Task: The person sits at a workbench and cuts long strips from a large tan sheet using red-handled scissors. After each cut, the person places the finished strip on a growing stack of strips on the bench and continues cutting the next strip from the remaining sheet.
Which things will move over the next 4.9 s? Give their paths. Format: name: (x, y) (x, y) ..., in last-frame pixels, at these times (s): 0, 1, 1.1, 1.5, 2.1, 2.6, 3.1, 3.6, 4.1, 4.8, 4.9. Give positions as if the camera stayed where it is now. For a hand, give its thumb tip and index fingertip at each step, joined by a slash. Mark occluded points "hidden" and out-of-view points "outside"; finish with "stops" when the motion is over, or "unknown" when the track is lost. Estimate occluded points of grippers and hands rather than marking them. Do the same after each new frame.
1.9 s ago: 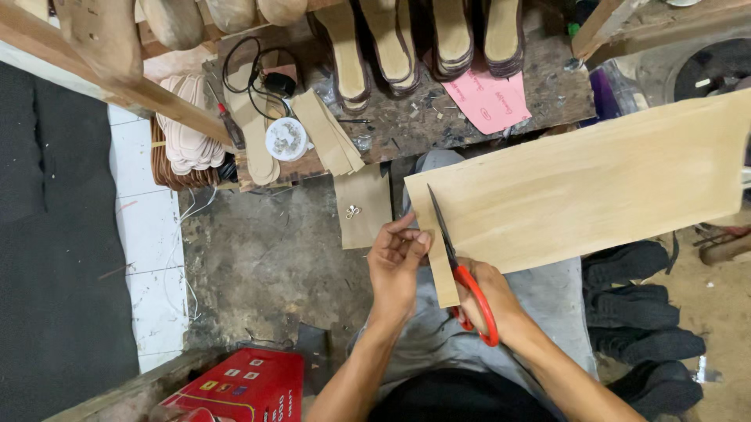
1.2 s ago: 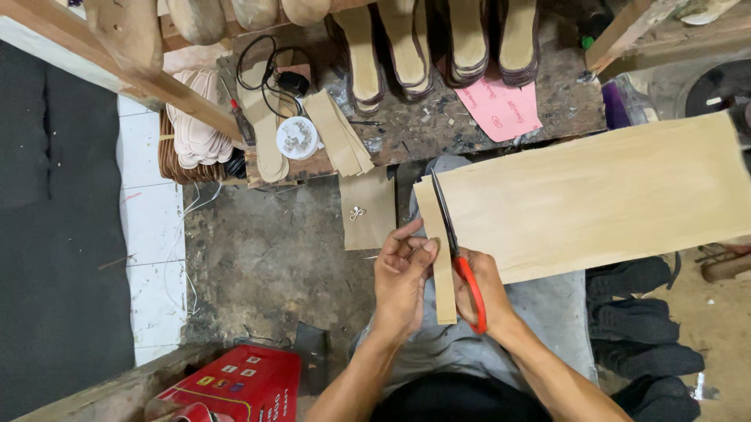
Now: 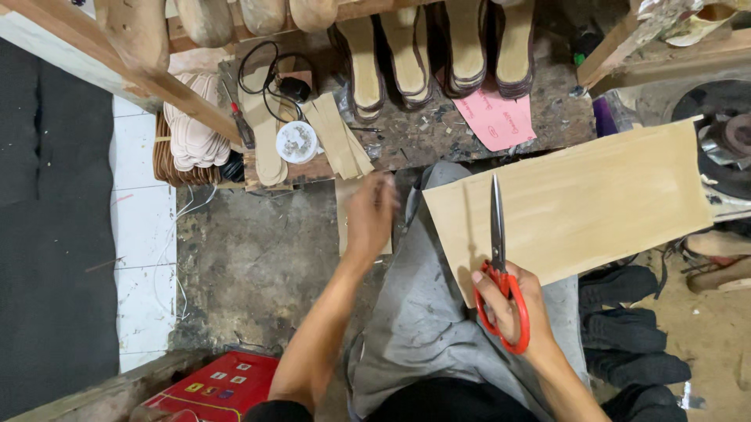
red-handled scissors: (499, 267) (481, 334) (471, 320) (457, 307) (459, 294) (471, 290) (455, 279) (463, 260) (486, 254) (503, 312) (493, 340)
large tan sheet: (569, 209) (538, 184) (541, 189) (549, 195) (554, 205) (551, 209) (562, 207) (572, 207) (572, 207) (549, 201) (546, 194)
narrow tan strip: hidden hidden hidden hidden hidden hidden (432, 253) (389, 209) (338, 136) (337, 134) hidden
left hand: (390, 183)/(391, 181) (425, 226)/(404, 192) (425, 228)/(405, 195) (426, 231)/(410, 200) (435, 246)/(417, 212) (423, 234)/(413, 215) (427, 249)/(417, 228) (385, 209)/(368, 195) (324, 129)/(323, 108) (438, 251)/(426, 220) (432, 239)/(416, 206)
right hand: (475, 275)/(483, 290) (468, 353)/(467, 357) (455, 339)/(456, 343) (441, 316)/(452, 339) (444, 301)/(447, 316) (465, 307)/(468, 320) (453, 284)/(449, 300) (446, 267)/(454, 285) (465, 265)/(471, 277) (483, 326)/(493, 340) (478, 354)/(488, 364)

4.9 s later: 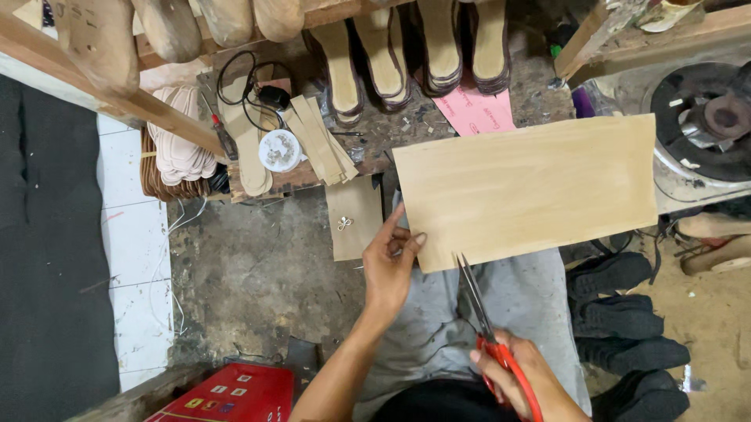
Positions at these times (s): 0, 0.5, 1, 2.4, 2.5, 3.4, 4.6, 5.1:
red-handled scissors: (488, 336) (450, 302) (452, 289) (446, 274) (448, 270) (510, 252) (445, 303) (438, 292)
large tan sheet: (528, 189) (534, 193) (540, 203) (560, 220) (550, 218) (540, 222) (513, 186) (512, 191)
narrow tan strip: hidden hidden hidden (426, 269) (424, 264) (315, 139) hidden hidden
left hand: (421, 240)/(403, 207) (423, 241)/(405, 208) (426, 248)/(409, 217) (422, 266)/(414, 243) (416, 259)/(407, 238) (376, 219)/(379, 204) (416, 245)/(391, 208) (416, 257)/(391, 222)
right hand: (474, 352)/(484, 361) (437, 318)/(439, 327) (436, 298)/(444, 317) (441, 280)/(440, 292) (435, 275)/(438, 291) (483, 262)/(490, 285) (429, 313)/(442, 334) (424, 305)/(430, 318)

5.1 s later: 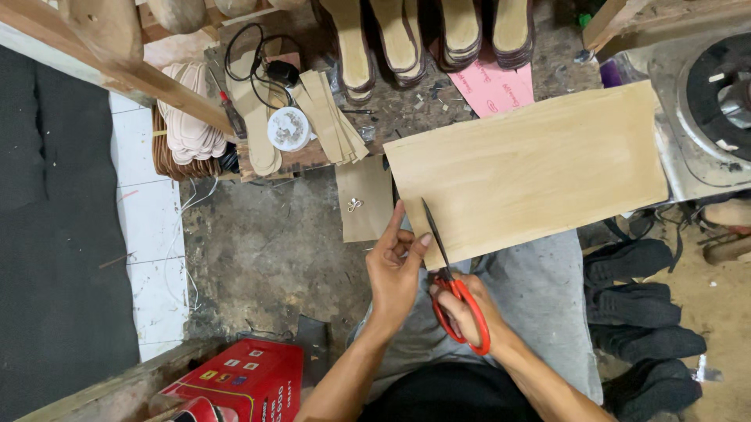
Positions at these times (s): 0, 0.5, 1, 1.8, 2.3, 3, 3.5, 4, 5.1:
red-handled scissors: (448, 275) (459, 271) (455, 273) (512, 232) (549, 230) (492, 322) (460, 280) (462, 270) (460, 269)
large tan sheet: (529, 173) (537, 196) (543, 194) (554, 196) (554, 196) (535, 162) (539, 176) (547, 188) (557, 212)
narrow tan strip: hidden hidden (429, 244) (324, 128) (319, 119) hidden hidden hidden hidden
left hand: (427, 240)/(402, 204) (418, 236)/(408, 210) (416, 226)/(404, 205) (317, 111)/(310, 108) (390, 210)/(397, 204) (434, 210)/(415, 168) (437, 223)/(421, 179) (442, 239)/(426, 201) (441, 248)/(429, 226)
right hand: (434, 288)/(439, 301) (457, 292)/(458, 299) (443, 277)/(451, 296) (487, 243)/(498, 263) (522, 236)/(529, 255) (476, 339)/(482, 346) (446, 294)/(451, 306) (446, 279)/(454, 301) (456, 276)/(456, 291)

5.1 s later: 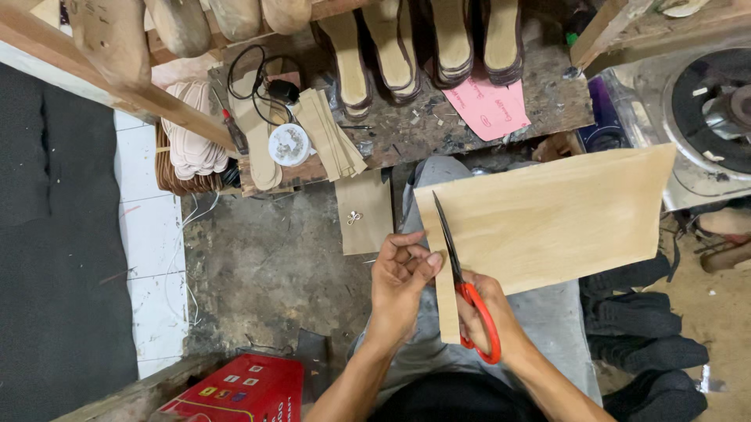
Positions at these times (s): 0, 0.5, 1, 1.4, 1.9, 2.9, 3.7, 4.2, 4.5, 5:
red-handled scissors: (459, 280) (496, 254) (535, 249) (535, 261) (467, 314) (459, 295) (464, 288) (489, 262) (511, 255) (550, 248)
large tan sheet: (552, 223) (552, 229) (552, 229) (544, 226) (524, 191) (526, 202) (544, 224) stops
narrow tan strip: (441, 265) (341, 166) (328, 133) hidden hidden hidden hidden hidden hidden hidden
narrow tan strip: hidden hidden hidden hidden hidden hidden (444, 267) (343, 169) (316, 133) (318, 131)
left hand: (439, 259)/(426, 238) (341, 153)/(334, 155) (341, 165)/(338, 147) (455, 262)/(439, 225) (431, 231)/(413, 198) (417, 236)/(405, 210) (433, 265)/(422, 236) (346, 178)/(338, 172) (313, 130)/(312, 110) (452, 273)/(430, 234)
right hand: (454, 287)/(455, 302) (475, 265)/(482, 286) (510, 256)/(516, 278) (506, 273)/(511, 294) (450, 331)/(455, 338) (441, 301)/(449, 314) (463, 297)/(453, 299) (467, 273)/(476, 292) (486, 265)/(496, 285) (526, 255)/(527, 268)

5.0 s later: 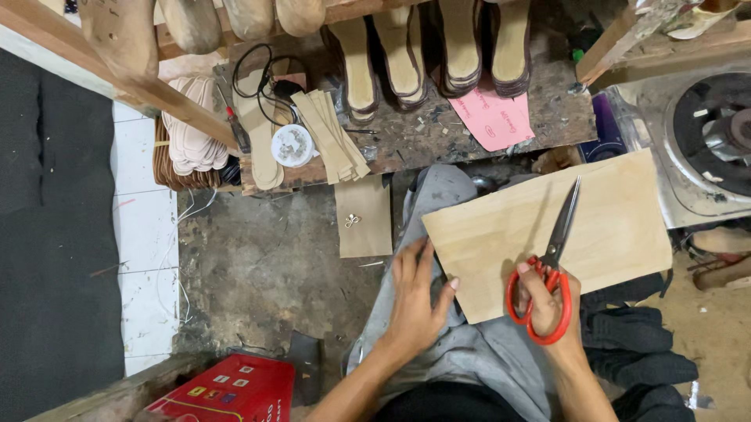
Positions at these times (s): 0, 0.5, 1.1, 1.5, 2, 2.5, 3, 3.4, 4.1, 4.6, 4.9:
red-handled scissors: (549, 260) (495, 339) (460, 303) (459, 292) (459, 295) (463, 290) (492, 267) (562, 250) (586, 252) (487, 340) (480, 313)
large tan sheet: (550, 234) (520, 189) (518, 198) (522, 210) (515, 205) (536, 233) (539, 237) (539, 237) (536, 237) (487, 177) (559, 159)
narrow tan strip: hidden hidden hidden hidden hidden (442, 264) (394, 214) (327, 134) (323, 134) hidden hidden
left hand: (451, 281)/(431, 242) (435, 235)/(420, 195) (433, 246)/(415, 203) (438, 263)/(419, 221) (418, 235)/(405, 211) (434, 269)/(424, 239) (386, 225)/(374, 212) (323, 130)/(323, 119) (462, 272)/(452, 233) (411, 219)/(393, 185) (435, 222)/(415, 188)
right hand: (525, 267)/(525, 280) (481, 355)/(486, 361) (446, 315)/(456, 333) (443, 303)/(448, 321) (446, 313)/(460, 330) (458, 299)/(457, 309) (469, 276)/(475, 299) (533, 256)/(533, 273) (554, 256)/(556, 276) (469, 355)/(477, 357) (462, 326)/(469, 318)

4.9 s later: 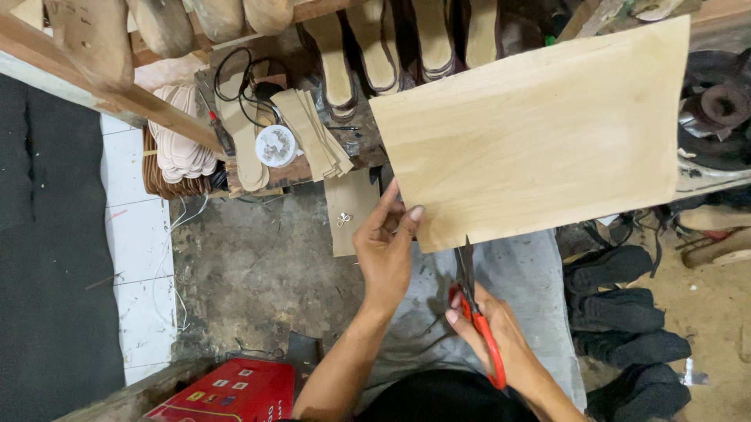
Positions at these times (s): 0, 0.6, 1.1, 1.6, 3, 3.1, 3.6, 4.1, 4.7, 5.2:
red-handled scissors: (468, 300) (458, 289) (457, 282) (457, 281) (546, 239) (553, 237) (498, 292) (459, 300) (460, 291) (464, 284)
large tan sheet: (534, 143) (522, 169) (509, 201) (528, 214) (525, 220) (525, 220) (491, 152) (459, 104) (543, 169) (508, 208)
narrow tan strip: hidden hidden hidden (435, 249) (307, 132) (307, 132) hidden hidden hidden hidden
left hand: (418, 213)/(397, 180) (428, 222)/(413, 193) (427, 238)/(424, 222) (435, 245)/(424, 241) (396, 211)/(385, 184) (428, 251)/(423, 225) (405, 223)/(380, 184) (377, 197)/(343, 162) (426, 223)/(408, 183) (443, 254)/(429, 212)
right hand: (451, 313)/(458, 305) (440, 295)/(454, 315) (440, 290)/(445, 304) (452, 287)/(450, 289) (518, 246)/(523, 262) (524, 245)/(528, 260) (474, 302)/(480, 312) (440, 308)/(450, 298) (442, 294)/(459, 313) (445, 291)/(452, 310)

